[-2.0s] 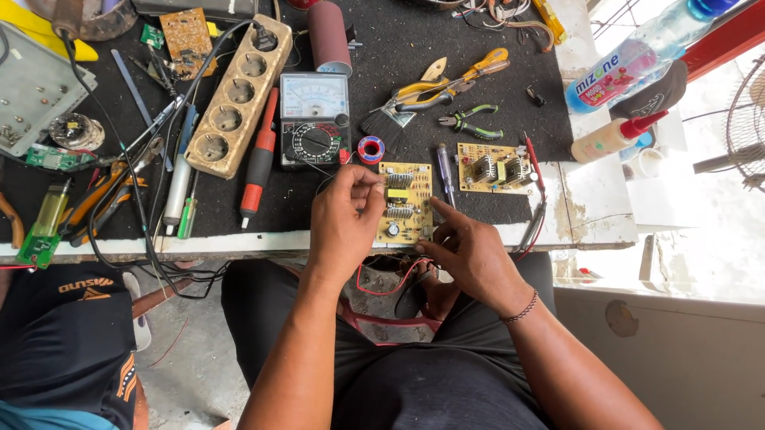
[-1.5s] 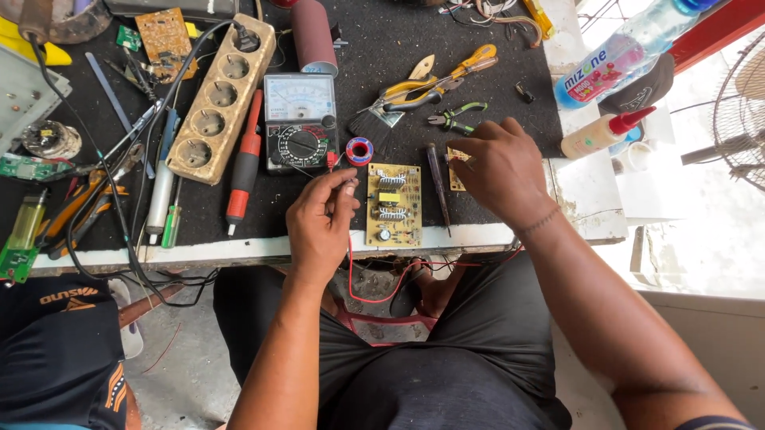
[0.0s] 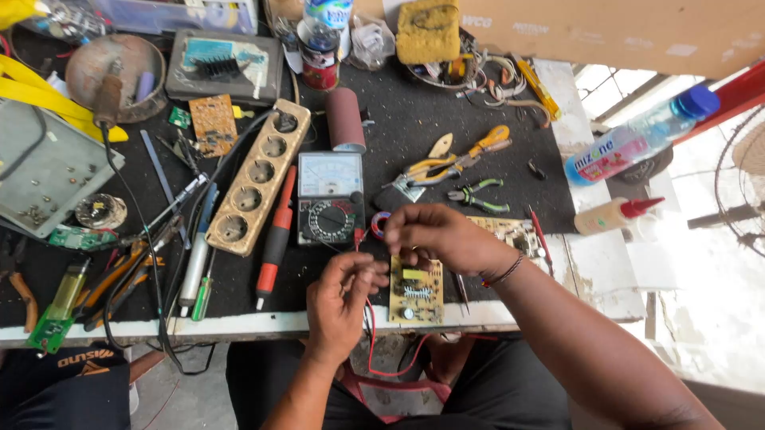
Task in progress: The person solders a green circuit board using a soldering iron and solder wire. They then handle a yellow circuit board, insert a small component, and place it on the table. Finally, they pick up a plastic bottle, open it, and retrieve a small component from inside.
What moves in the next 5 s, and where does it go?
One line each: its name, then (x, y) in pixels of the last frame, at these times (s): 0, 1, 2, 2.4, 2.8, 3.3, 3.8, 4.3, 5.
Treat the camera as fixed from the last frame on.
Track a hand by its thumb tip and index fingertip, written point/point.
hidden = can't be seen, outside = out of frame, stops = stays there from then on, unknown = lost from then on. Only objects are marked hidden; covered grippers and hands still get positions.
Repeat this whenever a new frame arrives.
cut clear Aqua bottle with blue cap: (327, 14) hidden (437, 322) (445, 309) (443, 310) (428, 305) (474, 330) (435, 318) (434, 309)
left hand: (367, 272)/(370, 261) (372, 279)/(376, 271) (388, 303)/(413, 258) (395, 295)/(417, 249) (392, 304)/(410, 253) (387, 307)/(409, 246) (411, 287)/(454, 263) (391, 303)/(412, 261) (393, 280)/(444, 257)

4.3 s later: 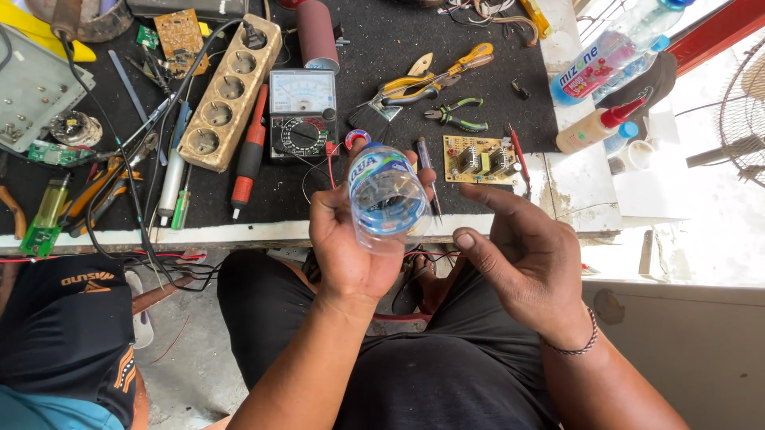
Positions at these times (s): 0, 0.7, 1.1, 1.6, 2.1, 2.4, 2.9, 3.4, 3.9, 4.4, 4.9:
cut clear Aqua bottle with blue cap: (385, 195) (380, 185) (384, 183) (388, 186) (390, 190) (391, 190) (391, 190) (388, 190) (402, 196) (401, 190) (399, 210)
left hand: (345, 188)/(367, 147) (345, 162)/(400, 144) (342, 156)/(394, 144) (349, 158)/(398, 148) (351, 161)/(401, 154) (352, 162)/(404, 153) (351, 161)/(404, 154) (349, 155)/(395, 154) (365, 163)/(397, 156) (363, 158)/(388, 148) (359, 188)/(346, 165)
right hand: (461, 232)/(465, 191) (471, 232)/(473, 192) (469, 222)/(470, 195) (457, 227)/(459, 201) (462, 225)/(461, 204) (464, 225)/(462, 206) (466, 228)/(464, 206) (470, 232)/(468, 208) (417, 293)/(414, 220) (409, 288)/(413, 188) (418, 297)/(409, 224)

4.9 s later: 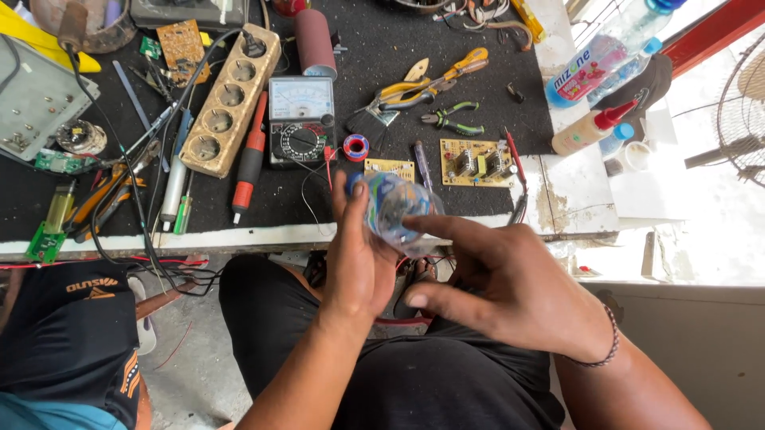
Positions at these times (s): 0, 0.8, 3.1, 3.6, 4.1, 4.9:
cut clear Aqua bottle with blue cap: (398, 213) (414, 243) outside stops
red can with white cup top: (290, 6) (290, 6) (290, 6) outside outside outside
left hand: (357, 190)/(344, 169) (360, 239)/(394, 220) unknown
right hand: (414, 296)/(405, 225) (363, 252)/(364, 215) outside outside outside outside

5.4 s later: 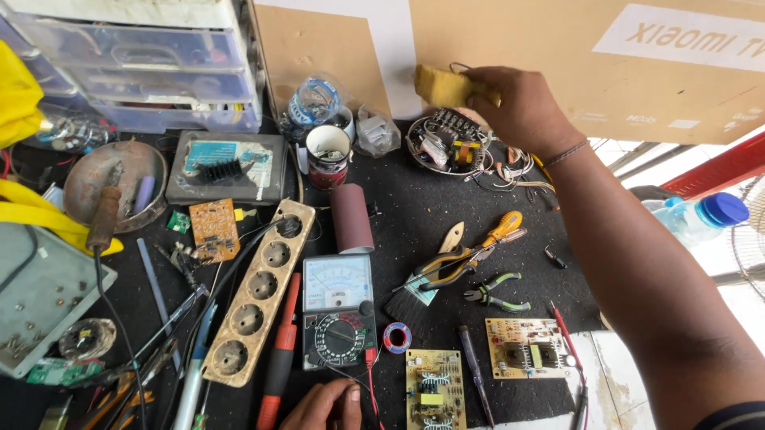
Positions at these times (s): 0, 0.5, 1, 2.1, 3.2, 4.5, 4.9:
yellow sponge: (452, 87) (457, 120) (457, 120) (457, 120) hidden hidden hidden
clear plastic cup of components: (74, 129) (74, 129) (74, 129) (70, 137) (74, 104) outside outside
right hand: (471, 99)/(464, 73) (451, 147)/(446, 111) (350, 176)/(342, 144) (82, 127)/(77, 120) (83, 86)/(87, 82) outside outside

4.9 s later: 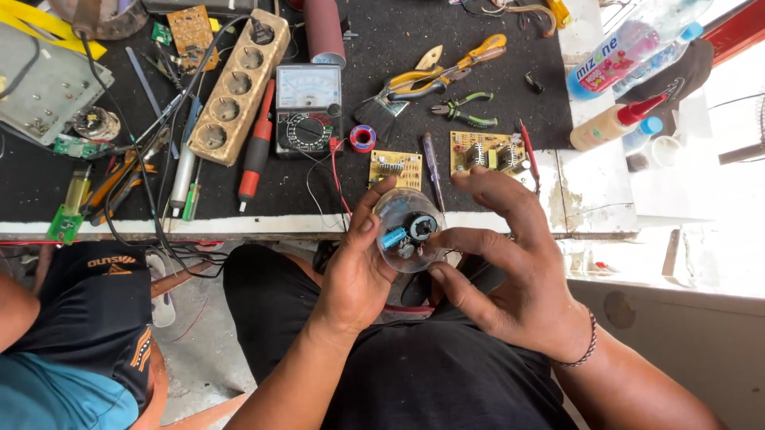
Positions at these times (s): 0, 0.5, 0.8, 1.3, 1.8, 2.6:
clear plastic cup of components: (409, 232) (420, 245) (417, 246) (411, 247) (388, 248) (381, 259)
blue capacitor: (393, 238) (405, 263) (402, 264) (401, 265) (465, 194) (477, 186)
left hand: (373, 217)/(393, 181) (398, 242)/(403, 196) (397, 241)/(401, 198) (384, 236)/(398, 199) (359, 239)/(375, 207) (353, 250)/(368, 221)
right hand: (438, 263)/(434, 238) (409, 273)/(408, 259) (407, 269)/(412, 268) (407, 271)/(392, 258) (467, 212)/(468, 185) (490, 191)/(475, 171)

